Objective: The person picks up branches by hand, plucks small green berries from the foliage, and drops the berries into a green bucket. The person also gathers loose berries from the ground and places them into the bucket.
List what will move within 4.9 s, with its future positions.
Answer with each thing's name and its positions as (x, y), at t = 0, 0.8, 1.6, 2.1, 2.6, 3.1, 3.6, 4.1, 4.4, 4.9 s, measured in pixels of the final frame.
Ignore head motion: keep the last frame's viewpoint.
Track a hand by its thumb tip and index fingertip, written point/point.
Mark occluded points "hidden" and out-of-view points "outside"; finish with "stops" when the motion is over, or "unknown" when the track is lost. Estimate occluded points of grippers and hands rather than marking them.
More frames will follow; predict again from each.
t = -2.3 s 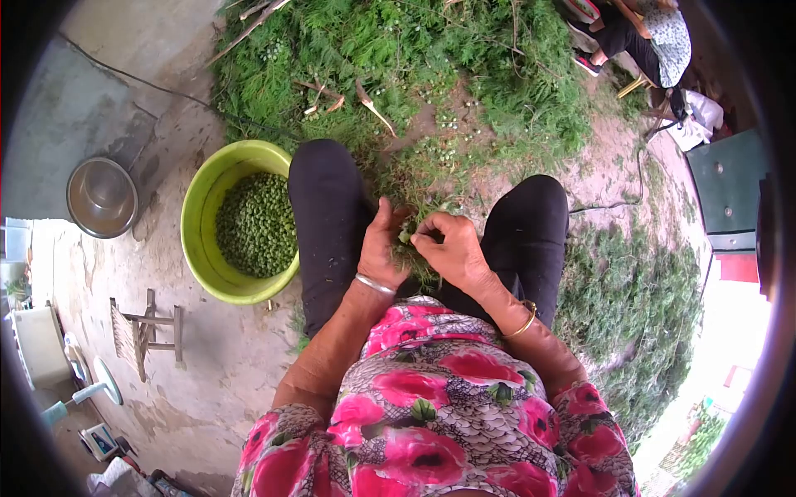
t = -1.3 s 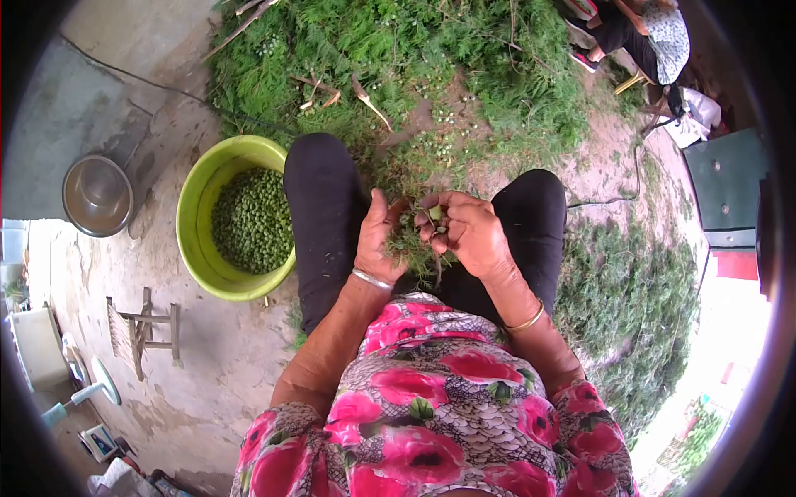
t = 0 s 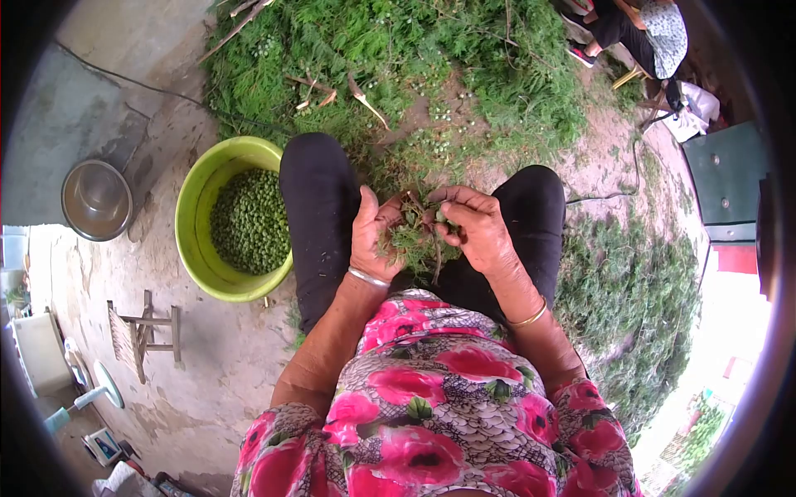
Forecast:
small green cypress sprig: (415, 239) (406, 243) (414, 243) (418, 242) (418, 244) (409, 223) (433, 236) hidden hidden hidden
handful of green berries: (444, 221) hidden (436, 208) (437, 201) (442, 208) (448, 215) (454, 223) (485, 217) (475, 220) (469, 213)
left hand: (361, 187)/(421, 190) (364, 187)/(425, 187) (363, 187)/(416, 196) (361, 188)/(421, 195) (357, 189)/(413, 195) (364, 186)/(420, 195) (391, 190)/(443, 203) (449, 231)/(441, 201) (484, 236)/(468, 212) (430, 222)/(439, 219)
right hand: (449, 203)/(437, 198) (419, 219)/(424, 210) (423, 212)/(426, 206) (430, 207)/(429, 194) (423, 221)/(420, 214) (393, 249)/(396, 231) (460, 190)/(461, 197) (500, 186)/(497, 195) (488, 187)/(489, 197) (484, 194)/(470, 204)

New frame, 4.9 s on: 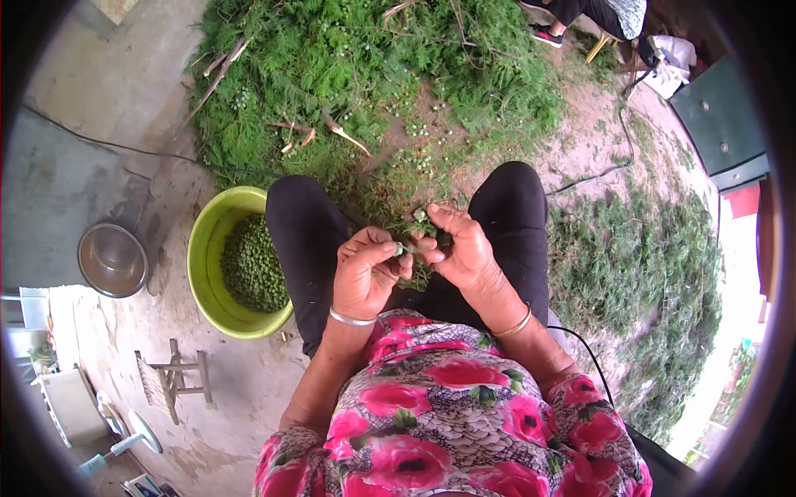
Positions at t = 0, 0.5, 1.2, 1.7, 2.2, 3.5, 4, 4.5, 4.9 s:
handful of green berries: (420, 226) (408, 225) (399, 231) (394, 248) (391, 267) (404, 236) (392, 236) (386, 243) (344, 256)
left hand: (384, 242)/(392, 237) (359, 238)/(364, 229) (374, 236)/(374, 229) (379, 240)/(378, 227) (383, 246)/(387, 247) (407, 250)/(402, 235) (385, 237)/(386, 232) (407, 254)/(404, 252) (346, 252)/(343, 239)
right hand: (433, 205)/(421, 218) (425, 213)/(418, 215) (405, 226)/(401, 225) (398, 241)/(386, 236) (396, 257)/(376, 240) (430, 205)/(399, 211) (388, 237)/(382, 215) (394, 234)/(388, 219) (428, 206)/(424, 201)

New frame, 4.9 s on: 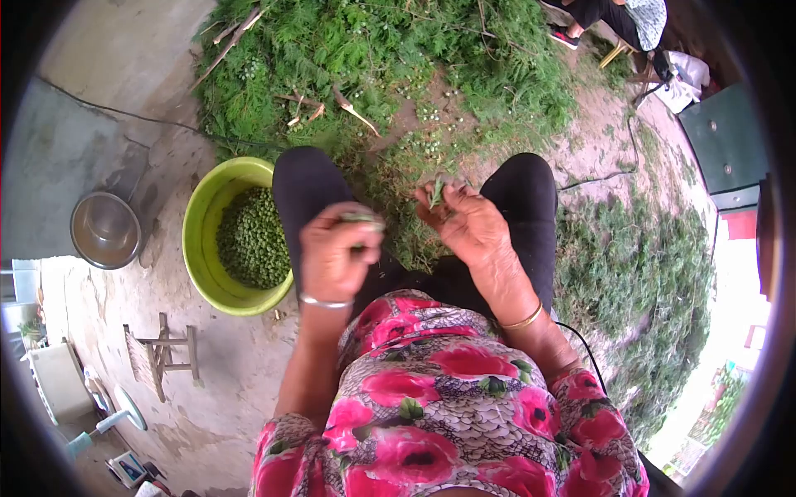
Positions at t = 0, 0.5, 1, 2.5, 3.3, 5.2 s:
left hand: (363, 227)/(361, 213) (207, 236)/(197, 226) (335, 118)/(330, 108) (457, 191)/(456, 187) (472, 200)/(471, 204) (364, 246)/(363, 239)
right hand: (449, 187)/(445, 181) (484, 182)/(477, 185) (475, 104)/(480, 114) (549, 90)/(532, 98) (582, 113)/(564, 119) (478, 136)/(481, 133)

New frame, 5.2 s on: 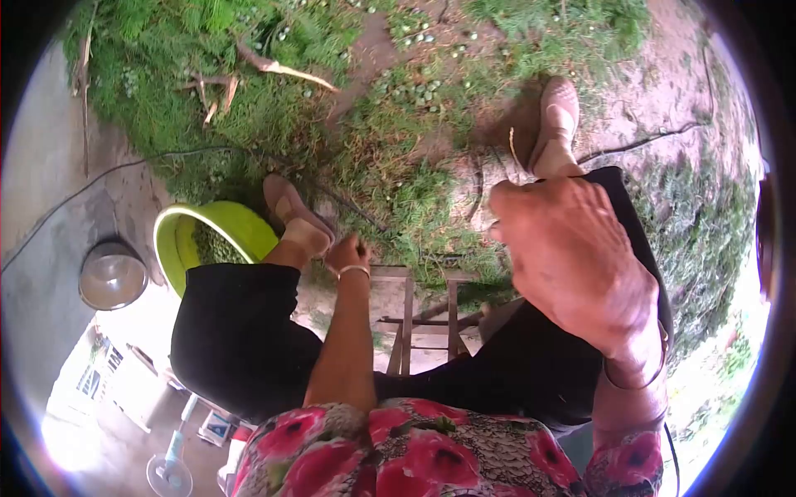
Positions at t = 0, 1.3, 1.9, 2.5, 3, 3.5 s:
left hand: (355, 248)/(352, 238) (400, 180)/(396, 179) (184, 270)/(179, 255) (403, 158)/(384, 119) (429, 165)/(425, 132) (418, 153)/(418, 115)
right hand: (514, 236)/(524, 234) (547, 200)/(545, 189) (499, 281)/(491, 269) (478, 255)/(475, 213) (455, 289)/(448, 244) (453, 290)/(452, 244)

